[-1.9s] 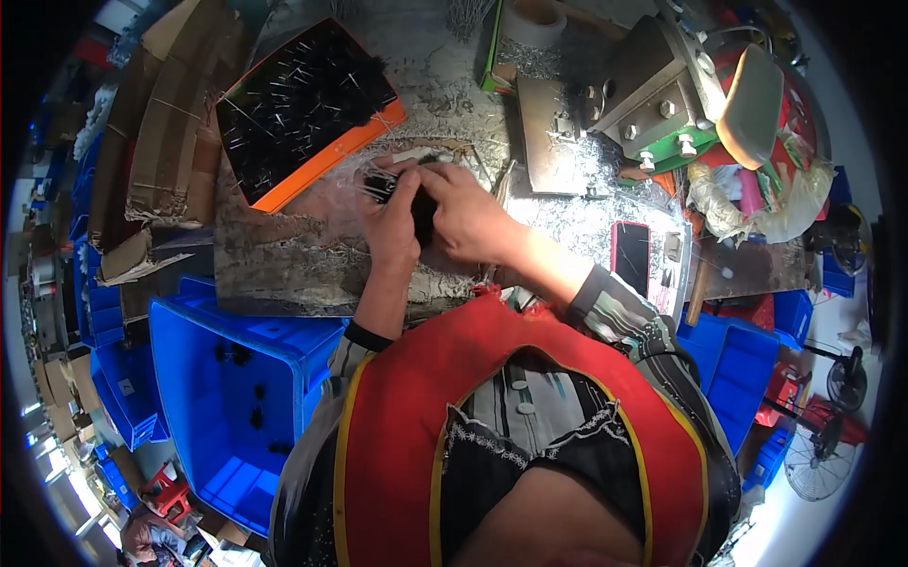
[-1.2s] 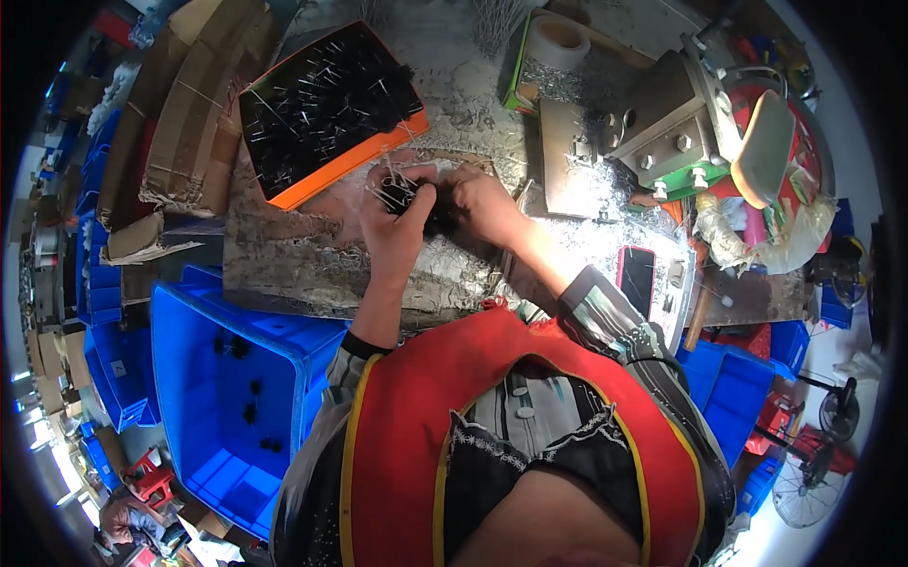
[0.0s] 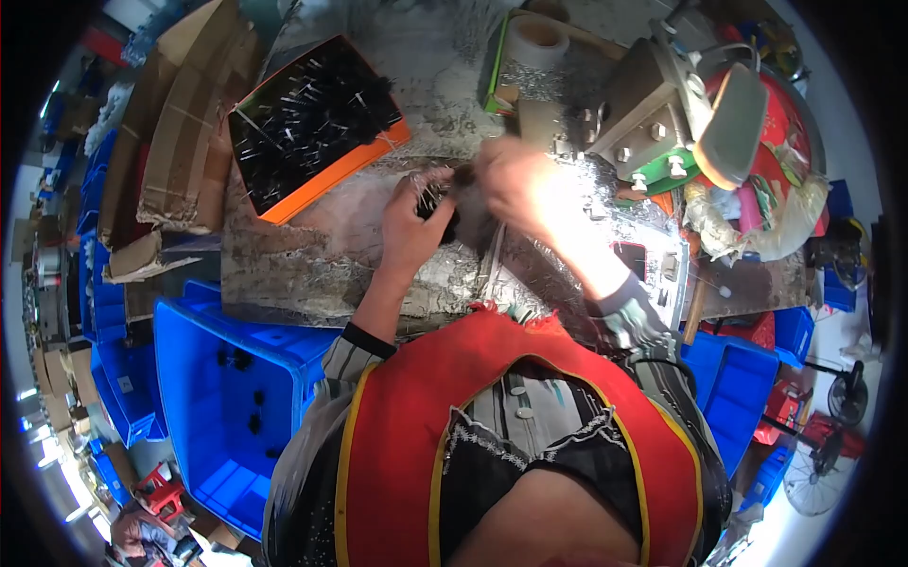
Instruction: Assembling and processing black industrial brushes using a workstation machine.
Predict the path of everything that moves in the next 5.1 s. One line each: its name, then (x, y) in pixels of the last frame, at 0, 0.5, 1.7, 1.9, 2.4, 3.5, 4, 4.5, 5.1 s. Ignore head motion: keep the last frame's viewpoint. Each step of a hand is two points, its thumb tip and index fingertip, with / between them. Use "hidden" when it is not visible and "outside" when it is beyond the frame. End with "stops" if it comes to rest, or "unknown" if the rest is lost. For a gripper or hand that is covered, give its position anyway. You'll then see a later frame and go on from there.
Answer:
large bunch of black wire-stem brushes: (436, 201) hidden (432, 200) (445, 204) (421, 165) (518, 186) (518, 179) stops
cloth-wrapped press lever: (748, 240) (748, 240) (748, 240) (748, 240) (748, 240) (747, 243) (782, 251) (752, 241) (763, 244)
left hand: (454, 201)/(447, 174) (485, 217)/(475, 191) (440, 188)/(437, 177) (458, 198)/(453, 187) (459, 186)/(450, 157) (519, 163)/(517, 153) (522, 153)/(521, 143) (525, 161)/(523, 146) (534, 148)/(527, 131)
right hand: (487, 172)/(493, 175) (419, 205)/(447, 196) (452, 182)/(451, 179) (450, 153)/(453, 155) (425, 178)/(434, 146) (717, 243)/(727, 234) (781, 188)/(775, 200) (733, 217)/(737, 214) (760, 202)/(755, 212)

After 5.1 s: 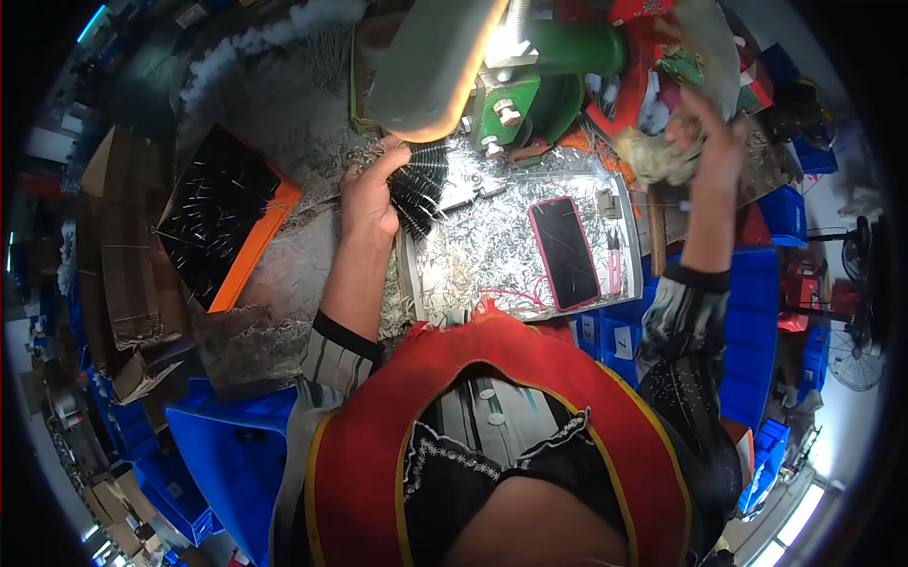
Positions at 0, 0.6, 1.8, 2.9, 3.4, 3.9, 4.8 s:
large bunch of black wire-stem brushes: (413, 180) (417, 180) (418, 162) (423, 165) stops
cloth-wrapped press lever: (681, 149) (699, 156) (664, 151) (687, 153) (702, 156) (680, 157) (682, 159)
left hand: (411, 150)/(402, 136) (410, 155)/(412, 124) (411, 126)/(393, 114) (412, 138)/(400, 128) (422, 138)/(406, 124) (410, 136)/(394, 128) (418, 132)/(403, 127)
right hand: (677, 100)/(677, 115) (698, 86)/(700, 107) (656, 134)/(658, 135) (678, 114)/(673, 118) (691, 92)/(695, 107) (672, 117)/(673, 119) (682, 107)/(680, 116)

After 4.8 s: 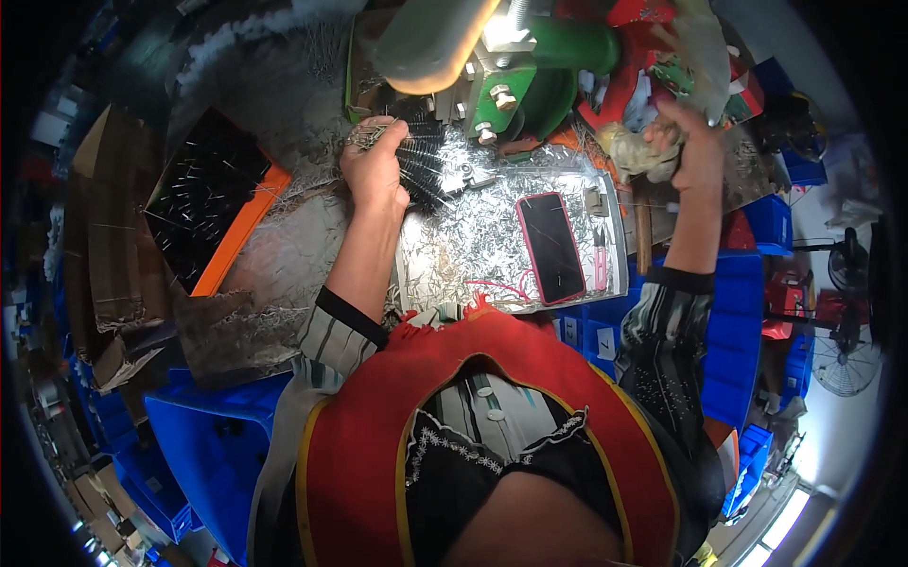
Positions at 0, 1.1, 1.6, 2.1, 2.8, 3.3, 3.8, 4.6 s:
cloth-wrapped press lever: (664, 145) (650, 143) (656, 143) (655, 142) (636, 143) (639, 145) (683, 144) (665, 145)
left hand: (404, 125)/(390, 120) (410, 123)/(396, 116) (376, 121)/(362, 120) (383, 120)/(366, 120) (390, 117)/(375, 118) (418, 134)/(400, 119) (409, 127)/(388, 116) (407, 122)/(386, 112)
right hand: (665, 102)/(663, 110) (645, 120)/(645, 118) (652, 117)/(651, 116) (654, 116)/(653, 117) (636, 125)/(635, 128) (636, 125)/(635, 131) (686, 73)/(685, 92) (666, 100)/(667, 110)

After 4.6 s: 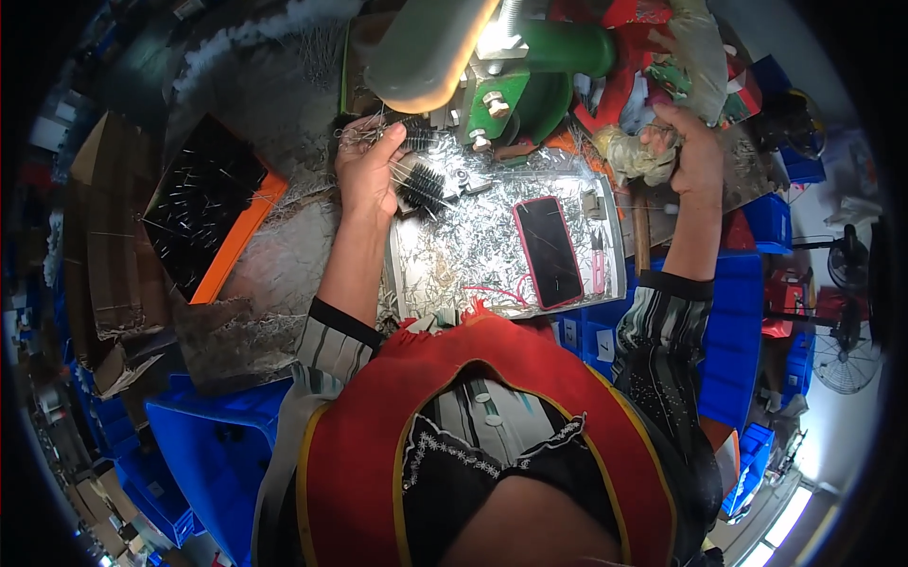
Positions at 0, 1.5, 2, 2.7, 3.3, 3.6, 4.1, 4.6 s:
large bunch of black wire-stem brushes: (406, 160) (411, 145) (394, 141) (298, 189) (206, 453) stops
cloth-wrapped press lever: (663, 149) (681, 150) (637, 142) (642, 150) stops
small bunch of black wire-stem brushes: hidden hidden hidden (402, 195) (364, 214) (361, 219) (380, 230) (378, 236)
left hand: (403, 128)/(382, 118) (406, 110)/(381, 103) (394, 122)/(368, 117) (321, 197)/(300, 187) (198, 446)/(172, 444) (250, 233)/(243, 201) (256, 195)/(260, 186) (151, 216)/(151, 223)
right hand: (664, 103)/(665, 113) (678, 80)/(676, 97) (631, 136)/(628, 132) (421, 219)/(422, 209) (361, 225)/(374, 206) (347, 239)/(363, 228) (372, 249)/(385, 237) (368, 255)/(386, 246)

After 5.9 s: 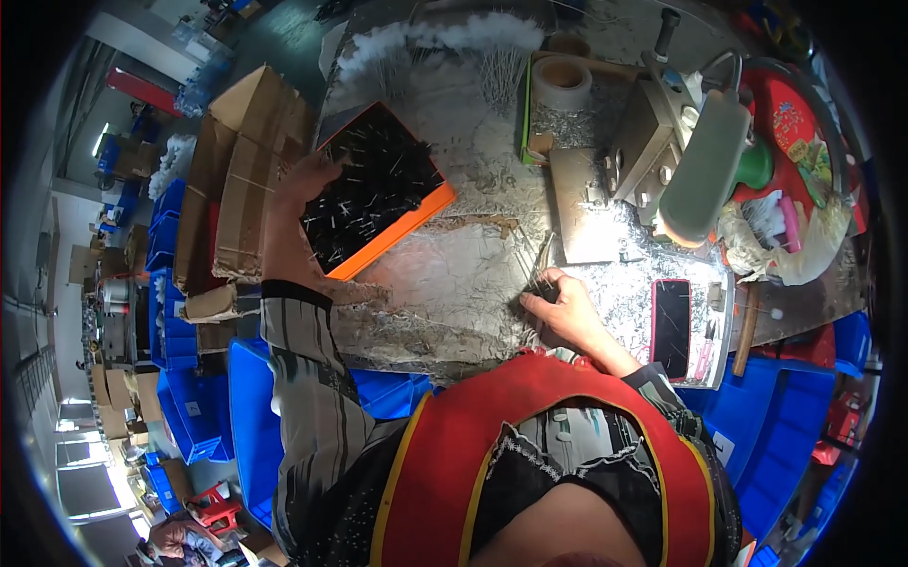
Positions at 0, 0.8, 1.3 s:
small bunch of black wire-stem brushes: (539, 283) (539, 291) (527, 256)
left hand: (338, 168)/(337, 171) (401, 162)/(390, 155) (390, 155)/(389, 159)
right hand: (524, 298)/(539, 296) (526, 305)/(540, 300) (510, 265)/(522, 256)

